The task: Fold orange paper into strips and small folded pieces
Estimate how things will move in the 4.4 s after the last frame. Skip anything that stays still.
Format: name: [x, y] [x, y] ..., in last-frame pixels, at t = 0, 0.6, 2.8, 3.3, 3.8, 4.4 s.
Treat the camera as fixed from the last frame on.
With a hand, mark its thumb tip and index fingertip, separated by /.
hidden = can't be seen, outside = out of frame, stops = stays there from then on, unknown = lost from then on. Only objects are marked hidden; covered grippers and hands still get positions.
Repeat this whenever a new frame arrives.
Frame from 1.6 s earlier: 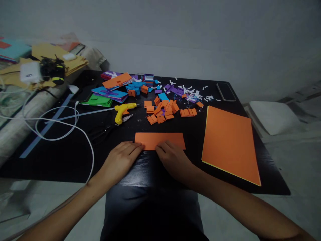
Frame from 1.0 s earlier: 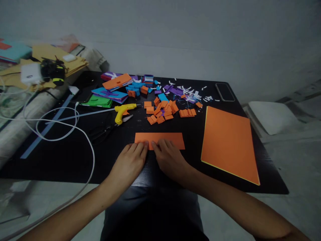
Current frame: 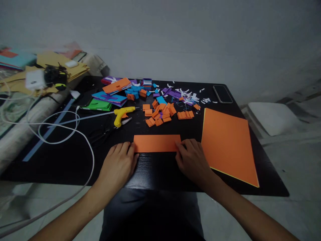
right hand: [179, 150]/[176, 143] [161, 154]/[159, 146] unknown

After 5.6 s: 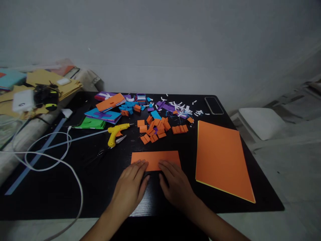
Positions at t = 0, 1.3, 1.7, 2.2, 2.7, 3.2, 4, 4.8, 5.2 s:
folded orange paper strip: [155, 161] [155, 161] [155, 161] [155, 161] [155, 161] [155, 161] [156, 163] [161, 165] [160, 162]
left hand: [147, 176]/[149, 163] [140, 174]/[141, 163] [139, 174]/[142, 162] [139, 175]/[143, 163] [144, 175]/[148, 161] [160, 180]/[158, 160] [142, 158]/[144, 157] [154, 139]/[156, 139] [129, 127]/[146, 134]
right hand: [163, 173]/[156, 164] [178, 168]/[179, 159] [174, 167]/[174, 159] [155, 176]/[154, 162] [174, 171]/[172, 161] [174, 171]/[172, 161] [155, 174]/[151, 171] [160, 176]/[157, 173] [163, 156]/[162, 155]

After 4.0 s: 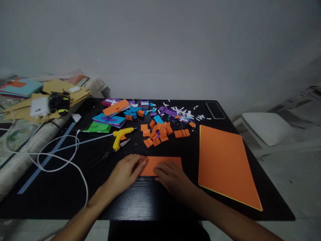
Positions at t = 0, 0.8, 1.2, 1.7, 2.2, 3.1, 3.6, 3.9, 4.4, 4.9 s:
folded orange paper strip: [159, 166] [164, 169] [162, 165] [157, 169] [155, 171] [152, 171] [149, 174] [148, 177] stops
left hand: [145, 162]/[147, 160] [157, 142]/[158, 142] [134, 131]/[149, 138] [161, 151]/[163, 146] [158, 146]/[161, 148] [166, 155]/[165, 156] [168, 158]/[164, 159] [165, 152]/[163, 158] stops
right hand: [157, 178]/[154, 174] [163, 180]/[160, 177] [166, 158]/[164, 158] [168, 155]/[164, 151] [166, 150]/[168, 151] [165, 154]/[166, 153] [167, 152]/[167, 155] [165, 154]/[166, 156] [164, 157]/[166, 158] [165, 159]/[164, 154]

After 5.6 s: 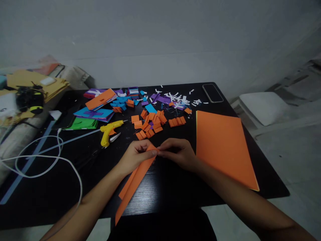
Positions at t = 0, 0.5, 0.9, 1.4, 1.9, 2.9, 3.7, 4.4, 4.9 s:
folded orange paper strip: [137, 178] [139, 180] [138, 181] [137, 180] [138, 181] [143, 177] [148, 172] [150, 141] [168, 168]
left hand: [159, 152]/[153, 156] [159, 153]/[153, 157] [159, 153]/[154, 157] [158, 152]/[153, 156] [161, 154]/[154, 158] [157, 145]/[156, 152] [162, 151]/[154, 159] [133, 126]/[131, 135] [159, 145]/[153, 151]
right hand: [158, 155]/[158, 151] [158, 156]/[158, 153] [158, 156]/[158, 153] [158, 156]/[157, 150] [157, 154]/[161, 155] [161, 149]/[163, 150] [161, 141]/[163, 143] [172, 147]/[169, 147] [158, 145]/[162, 150]

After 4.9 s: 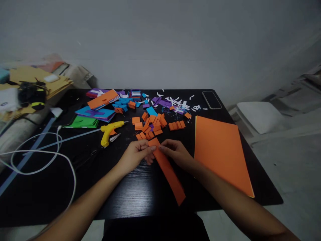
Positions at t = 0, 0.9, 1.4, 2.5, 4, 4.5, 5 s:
folded orange paper strip: [167, 170] [175, 175] [177, 174] [178, 174] [179, 175] [178, 175] [177, 177]
left hand: [159, 147]/[152, 153] [159, 154]/[157, 149] [158, 155]/[157, 148] [156, 154]/[157, 149] [156, 154]/[157, 149] [154, 152]/[155, 148] [156, 152]/[153, 158]

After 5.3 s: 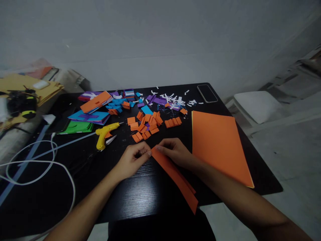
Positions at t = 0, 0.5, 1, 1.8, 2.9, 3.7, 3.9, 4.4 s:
folded orange paper strip: [175, 175] [174, 174] [170, 166] [146, 151] stops
left hand: [152, 151]/[149, 158] [151, 150]/[147, 157] [147, 148]/[144, 153] [128, 147]/[125, 156] [139, 160]/[147, 154] [143, 158]/[149, 156] stops
right hand: [155, 148]/[156, 153] [156, 143]/[156, 155] [154, 149]/[153, 153] [160, 149]/[157, 147] [159, 154]/[153, 155] [160, 155]/[152, 153] [161, 156]/[152, 153] [161, 157]/[157, 159]

